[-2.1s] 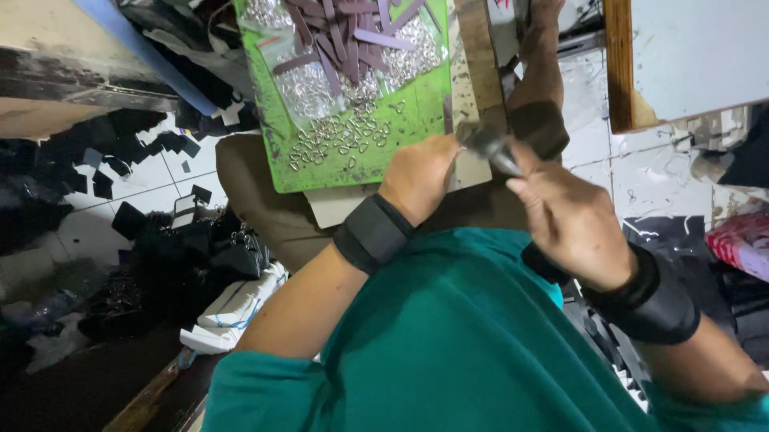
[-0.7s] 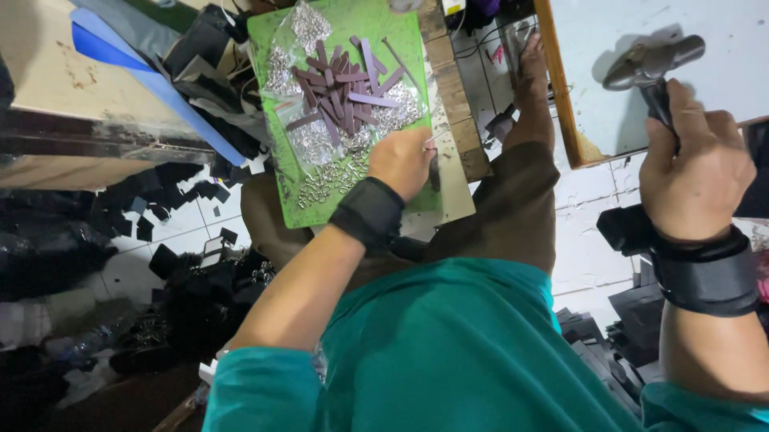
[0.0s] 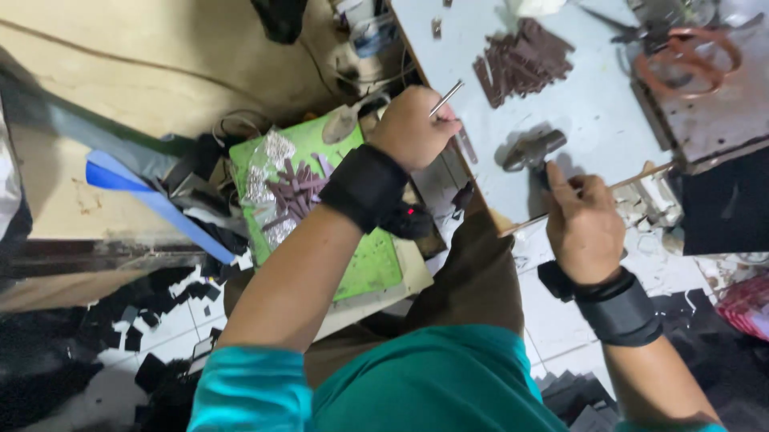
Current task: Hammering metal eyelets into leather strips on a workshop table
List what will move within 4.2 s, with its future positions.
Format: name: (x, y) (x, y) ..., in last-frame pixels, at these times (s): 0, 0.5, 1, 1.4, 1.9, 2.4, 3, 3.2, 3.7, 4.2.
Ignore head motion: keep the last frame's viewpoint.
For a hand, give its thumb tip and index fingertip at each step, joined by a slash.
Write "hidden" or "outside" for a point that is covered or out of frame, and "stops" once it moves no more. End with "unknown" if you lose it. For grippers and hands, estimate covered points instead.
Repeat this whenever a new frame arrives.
metal hammer with dark handle: (544, 178) (545, 181) (513, 190) (455, 216) (537, 168) (533, 176) (540, 185) stops
thin metal punch: (446, 98) (488, 15) (387, 170) (308, 220) hidden hidden (393, 251) (395, 257) (399, 275) (364, 231)
brown leather strip: hidden hidden hidden hidden (341, 197) (351, 208) (414, 243) (411, 233) (403, 244) (393, 252)
left hand: (454, 127)/(446, 128) (487, 50)/(475, 44) (384, 181)/(386, 189) (319, 228)/(316, 231) (329, 206)/(329, 196) (330, 207)/(332, 214) (390, 256)/(386, 239) (394, 280)/(395, 277) (398, 274)/(388, 273) (366, 238)/(368, 237)
right hand: (556, 197)/(551, 162) (557, 197)/(554, 163) (513, 208)/(514, 179) (449, 232)/(446, 210) (539, 189)/(536, 158) (533, 191)/(528, 162) (420, 249)/(419, 245) (416, 238)/(415, 233) (405, 243)/(401, 231) (392, 244)/(387, 234)

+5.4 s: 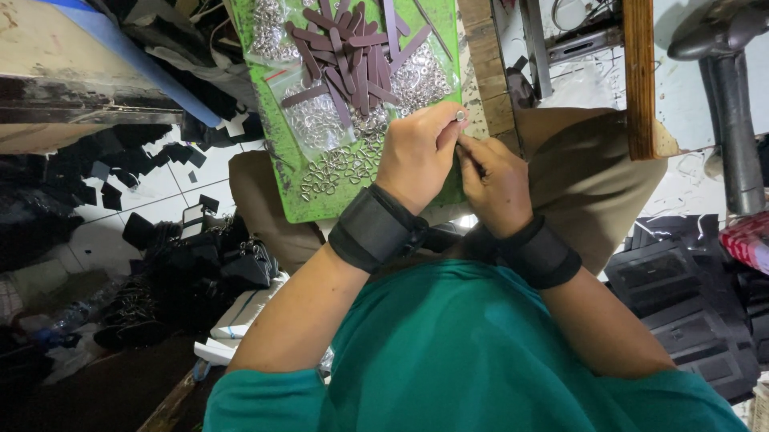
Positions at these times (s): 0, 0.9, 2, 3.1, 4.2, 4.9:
metal hammer with dark handle: (729, 102) (729, 102) (492, 144) (472, 194) (470, 195) (529, 171)
thin metal punch: (460, 119) (458, 120) (448, 121) (432, 104) (444, 141) (454, 144)
brown leather strip: (459, 151) hidden hidden (442, 155) stops
left hand: (459, 123)/(460, 123) (460, 126)/(454, 129) (439, 127)/(450, 125) (443, 109)/(439, 121) (448, 147)/(450, 145) (450, 150)/(441, 155)
right hand: (461, 152)/(456, 138) (471, 155)/(468, 137) (511, 172)/(505, 126) (481, 233)/(473, 178) (496, 220)/(475, 183) (539, 201)/(533, 158)

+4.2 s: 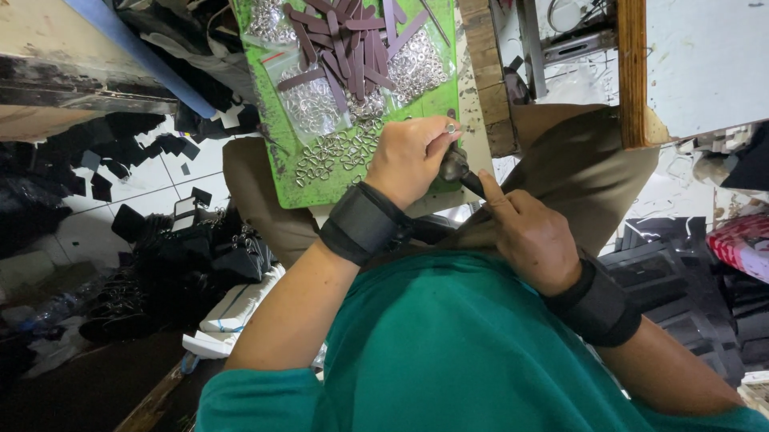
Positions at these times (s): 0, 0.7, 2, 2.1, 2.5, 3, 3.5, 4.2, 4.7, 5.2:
metal hammer with dark handle: (476, 185) (537, 160) (478, 137) (475, 137) (545, 148) (545, 159) (538, 163) (534, 166) (520, 191) (502, 178)
thin metal punch: (451, 130) (461, 133) (458, 145) (454, 148) (422, 158) (449, 154) stops
left hand: (455, 135)/(457, 133) (457, 139)/(447, 144) (456, 146)/(457, 149) (451, 149)/(458, 148) (430, 166)/(433, 155) (451, 163)/(454, 152) (450, 166)/(455, 154) (451, 165)/(455, 157) (449, 165)/(450, 163) (448, 164)/(448, 165)
right hand: (501, 211)/(481, 172) (546, 190)/(541, 146) (489, 157)/(482, 122) (486, 159)/(480, 122) (547, 173)/(548, 130) (551, 181)/(552, 141) (543, 185)/(544, 145) (538, 188)/(538, 148) (534, 216)/(525, 177) (522, 209)/(512, 172)

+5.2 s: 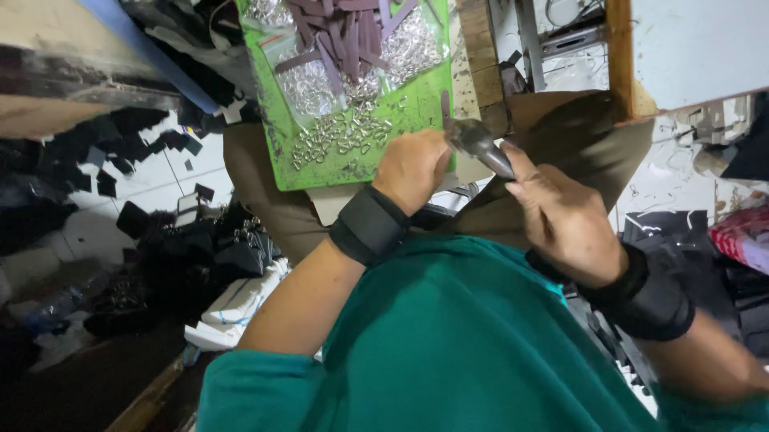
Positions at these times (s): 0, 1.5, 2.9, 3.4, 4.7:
metal hammer with dark handle: (499, 162) (757, 43) (753, 47) (747, 38) (748, 69)
thin metal punch: (449, 144) (449, 78) outside (346, 45) (436, 129)
left hand: (445, 151)/(446, 152) (442, 98)/(440, 80) outside (361, 60)/(344, 73) (459, 146)/(457, 149)
right hand: (518, 192)/(508, 155) (748, 91)/outside (738, 96)/outside (734, 85)/outside (469, 132)/(473, 118)

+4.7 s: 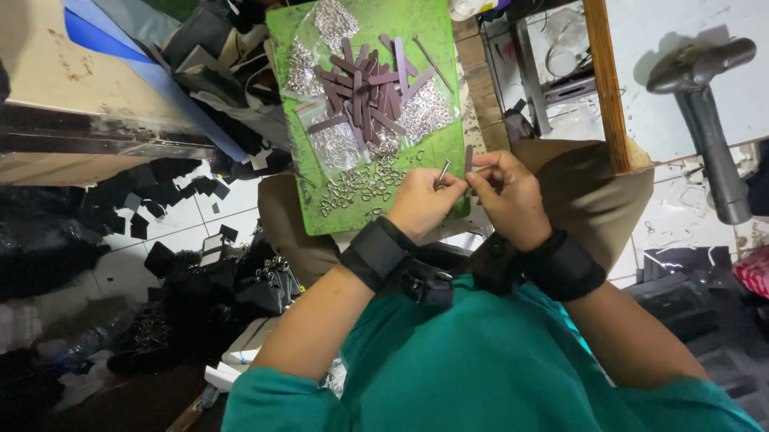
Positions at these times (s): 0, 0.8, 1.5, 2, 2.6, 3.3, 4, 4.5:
metal hammer with dark handle: (709, 126) (709, 126) (709, 126) (709, 126) (709, 126) (690, 128) (483, 160) (497, 171)
thin metal punch: (442, 174) (433, 140) (452, 144) stops
brown leather strip: (469, 168) (456, 173) (455, 175) (454, 176) hidden hidden hidden hidden
left hand: (462, 189)/(461, 191) (437, 148)/(441, 146) (456, 149)/(456, 149) (451, 150)/(454, 150) (454, 149)/(450, 152) (443, 146)/(438, 159) (449, 150)/(442, 155) (447, 149)/(444, 152)
right hand: (471, 177)/(474, 165) (460, 179)/(453, 165) (453, 175)/(450, 162) (453, 177)/(449, 163) (453, 177)/(447, 164) (683, 156)/(693, 136) (497, 183)/(486, 147) (504, 190)/(494, 169)

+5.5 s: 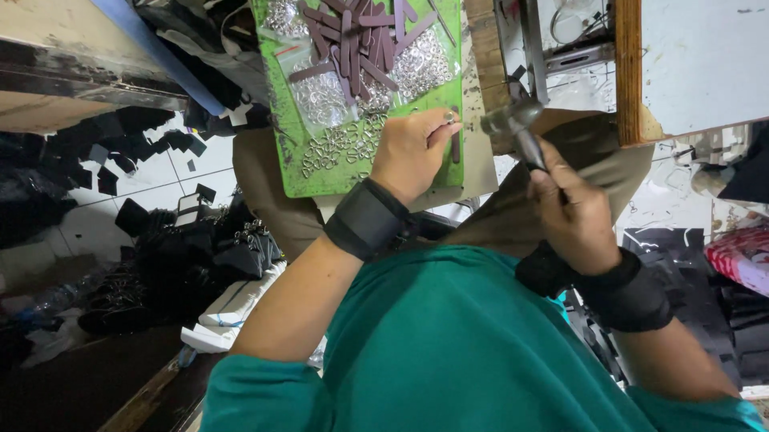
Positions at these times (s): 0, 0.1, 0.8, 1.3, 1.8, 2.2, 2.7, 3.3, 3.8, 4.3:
metal hammer with dark handle: (530, 151) (534, 150) (531, 155) (528, 156) (513, 151) (520, 153) (485, 124) (552, 136) (530, 157) (529, 158)
thin metal punch: (451, 118) (451, 118) (454, 121) (456, 123) (460, 128) (459, 128) (463, 126) (434, 144) (448, 150) (452, 150)
left hand: (456, 129)/(456, 126) (457, 129)/(455, 126) (456, 129)/(456, 129) (459, 130)/(453, 129) (454, 134)/(455, 132) (454, 135)/(447, 141) (460, 133)/(457, 138) (446, 152)/(447, 143) (452, 158)/(452, 152) (453, 158)/(454, 151)
right hand: (536, 175)/(531, 139) (540, 172)/(534, 140) (536, 173)/(532, 141) (537, 174)/(532, 142) (525, 178)/(521, 134) (534, 180)/(532, 135) (493, 146)/(490, 119) (558, 163)/(559, 120) (535, 184)/(535, 140) (533, 184)/(534, 141)

